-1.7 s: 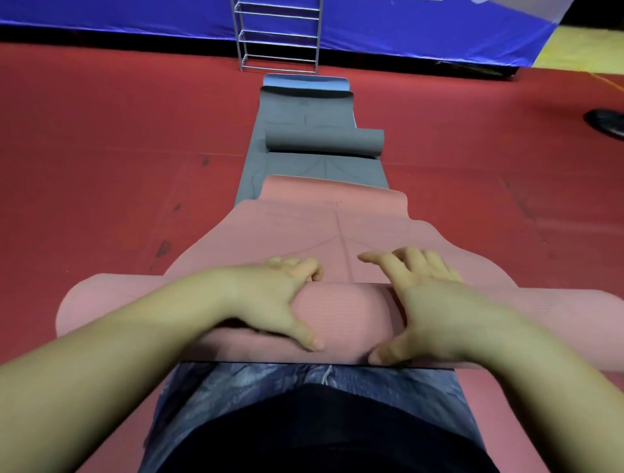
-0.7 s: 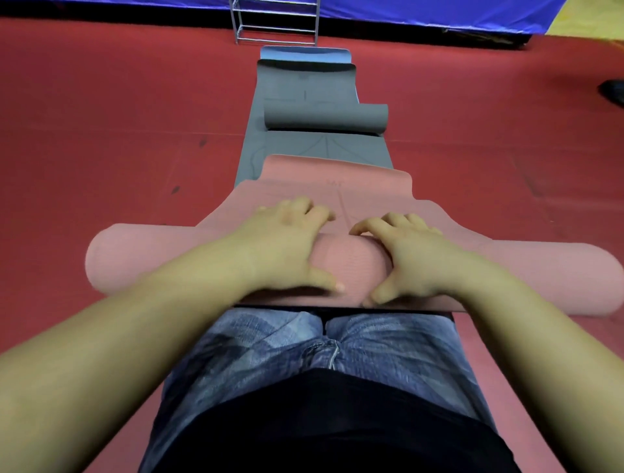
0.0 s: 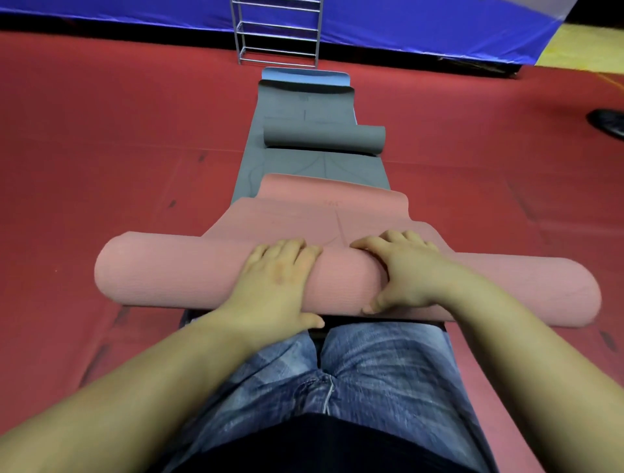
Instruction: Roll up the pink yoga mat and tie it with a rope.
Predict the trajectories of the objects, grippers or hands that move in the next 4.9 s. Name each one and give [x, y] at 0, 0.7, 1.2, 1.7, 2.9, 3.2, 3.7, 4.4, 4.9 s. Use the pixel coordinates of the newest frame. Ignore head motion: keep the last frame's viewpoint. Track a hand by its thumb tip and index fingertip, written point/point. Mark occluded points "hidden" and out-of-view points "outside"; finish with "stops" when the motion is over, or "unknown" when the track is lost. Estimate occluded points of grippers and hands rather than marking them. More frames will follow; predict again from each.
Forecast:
pink yoga mat: [344, 275] [341, 260] [339, 252] [338, 245] [341, 228] [339, 227] [336, 224] [336, 224] [347, 208]
left hand: [333, 315]/[328, 237] [327, 288]/[327, 224] [322, 268]/[323, 219] [320, 269]/[326, 214] [333, 260]/[327, 198] [331, 251]/[328, 198] [298, 255]/[310, 206] [306, 242]/[317, 197] [299, 241]/[313, 178]
right hand: [360, 306]/[346, 236] [358, 291]/[354, 230] [347, 294]/[353, 223] [345, 282]/[348, 209] [346, 261]/[340, 201] [347, 265]/[347, 203] [346, 252]/[343, 200] [360, 249]/[349, 202] [383, 252]/[378, 186]

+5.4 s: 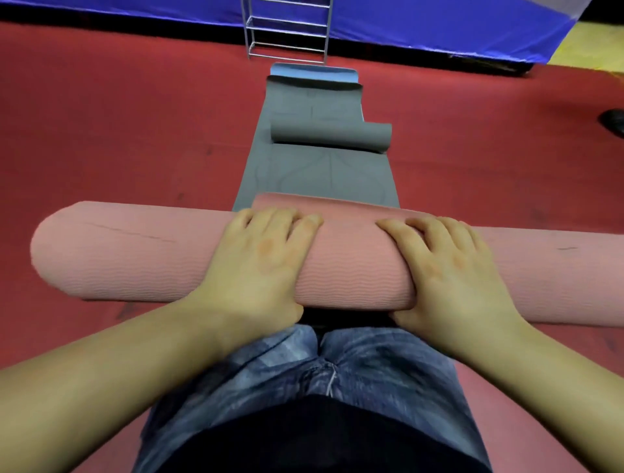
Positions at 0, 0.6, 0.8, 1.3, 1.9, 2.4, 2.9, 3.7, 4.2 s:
pink yoga mat: [351, 261] [342, 293] [345, 288] [342, 270] [344, 259] [344, 252] [347, 245] [343, 232] [337, 226]
left hand: [282, 308]/[298, 227] [305, 327]/[323, 244] [320, 331]/[330, 237] [325, 304]/[331, 221] [330, 282]/[338, 207] [326, 285]/[332, 211] [318, 276]/[326, 203] [320, 262]/[328, 196] [315, 256]/[316, 190]
right hand: [402, 309]/[393, 224] [369, 369]/[373, 272] [357, 338]/[356, 247] [359, 310]/[356, 227] [358, 300]/[359, 219] [354, 300]/[358, 214] [355, 276]/[361, 204] [349, 277]/[360, 200] [347, 257]/[354, 193]

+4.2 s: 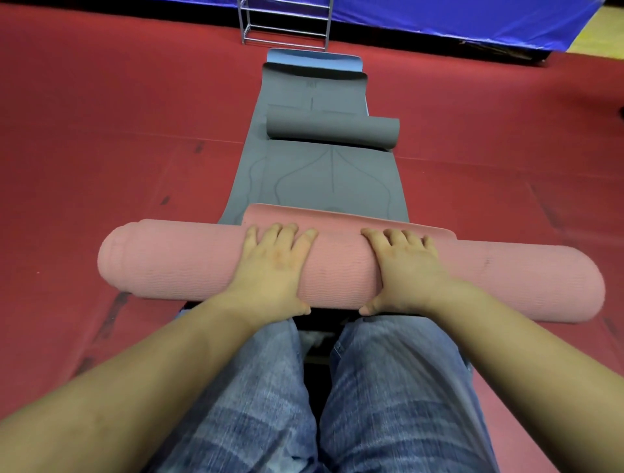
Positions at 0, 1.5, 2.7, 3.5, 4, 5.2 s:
pink yoga mat: [343, 267] [346, 255] [340, 248] [378, 242] [373, 451] [351, 410]
left hand: [314, 306]/[315, 220] [304, 279]/[320, 215] [303, 269]/[320, 211] [260, 313]/[304, 164] outside/[280, 380] [331, 472]/[346, 316]
right hand: [355, 310]/[364, 223] [359, 305]/[366, 212] [369, 289]/[355, 221] [433, 325]/[445, 162] outside/[422, 378] outside/[343, 327]

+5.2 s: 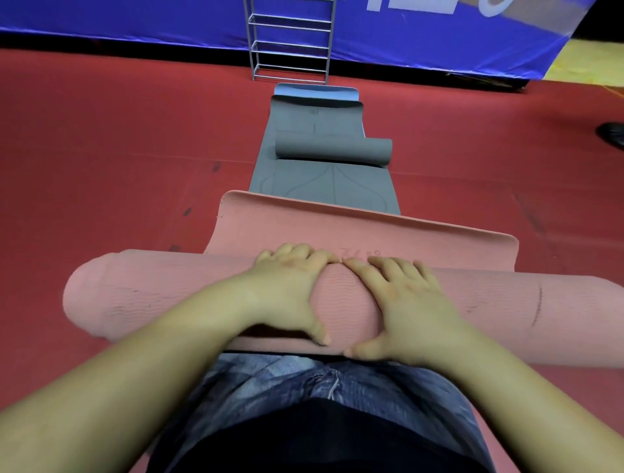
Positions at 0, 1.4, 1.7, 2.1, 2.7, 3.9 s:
pink yoga mat: [346, 300] [348, 255] [348, 251] [343, 245] [344, 237] [337, 226]
left hand: [335, 335]/[342, 249] [345, 256]/[343, 216] [341, 246]/[339, 213] [338, 227]/[329, 209] [330, 207]/[324, 190] [317, 251]/[315, 196]
right hand: [341, 354]/[340, 251] [346, 283]/[341, 216] [343, 277]/[348, 211] [337, 264]/[343, 209] [344, 255]/[346, 207] [346, 247]/[346, 194]

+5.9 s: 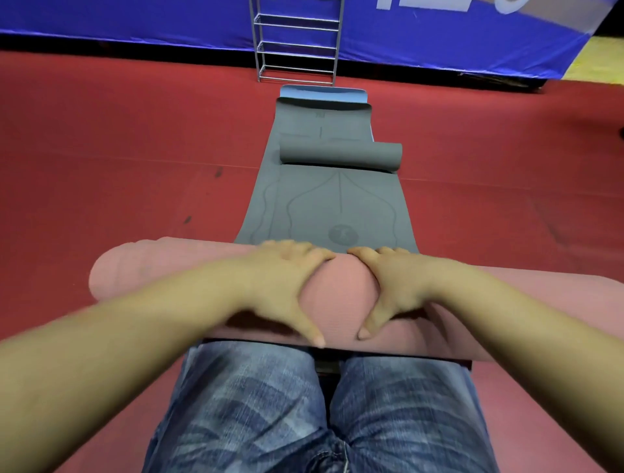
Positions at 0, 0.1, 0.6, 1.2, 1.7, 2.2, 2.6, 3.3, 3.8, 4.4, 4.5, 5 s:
pink yoga mat: [346, 297] [347, 294] [346, 278] [343, 263] [347, 254] [349, 257] [403, 163] [157, 89] [130, 145] [120, 193] [125, 191] [114, 189]
left hand: [318, 338]/[332, 246] [326, 345]/[334, 250] [334, 311]/[336, 233] [338, 284]/[342, 221] [332, 278]/[338, 218] [332, 281]/[340, 221] [347, 223]/[334, 139] [153, 185]/[107, 136] [162, 228]/[113, 205] [157, 246]/[116, 236] [156, 246]/[119, 229] [117, 184]/[91, 183]
right hand: [360, 339]/[345, 247] [360, 328]/[347, 242] [352, 318]/[345, 234] [348, 300]/[346, 222] [323, 272]/[336, 252] [372, 249]/[352, 268] [374, 179]/[386, 188] [127, 165]/[189, 142] [99, 187]/[153, 146] [111, 227]/[144, 185] [116, 227]/[150, 186] [120, 232]/[154, 191]

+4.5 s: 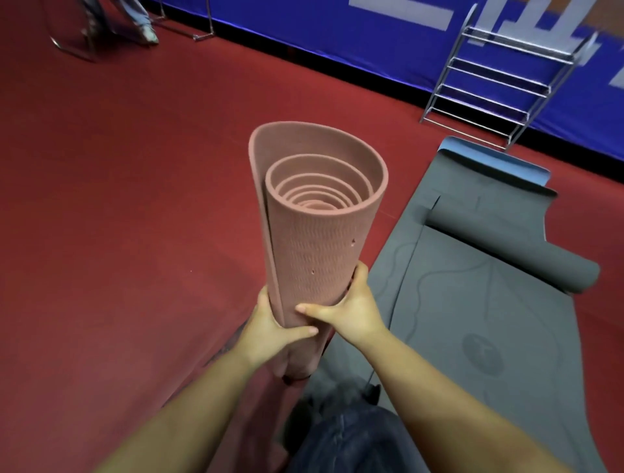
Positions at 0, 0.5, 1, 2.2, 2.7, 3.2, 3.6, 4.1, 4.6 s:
pink yoga mat: [312, 254] [316, 265] [314, 275] [327, 288] [330, 304] [318, 305] [313, 303] [316, 298] [308, 309]
left hand: [319, 337]/[279, 285] [346, 289]/[291, 243] [344, 297]/[270, 235] [349, 310]/[280, 259] [355, 330]/[289, 267] [338, 329]/[275, 270] [336, 325]/[275, 271] [335, 320]/[280, 269] [317, 326]/[274, 288]
right hand: [294, 308]/[340, 258] [299, 321]/[346, 270] [360, 300]/[364, 248] [294, 138]/[313, 93] [302, 244]/[320, 185] [271, 239]/[290, 186] [282, 240]/[300, 189] [281, 235]/[307, 181] [298, 295]/[336, 203]

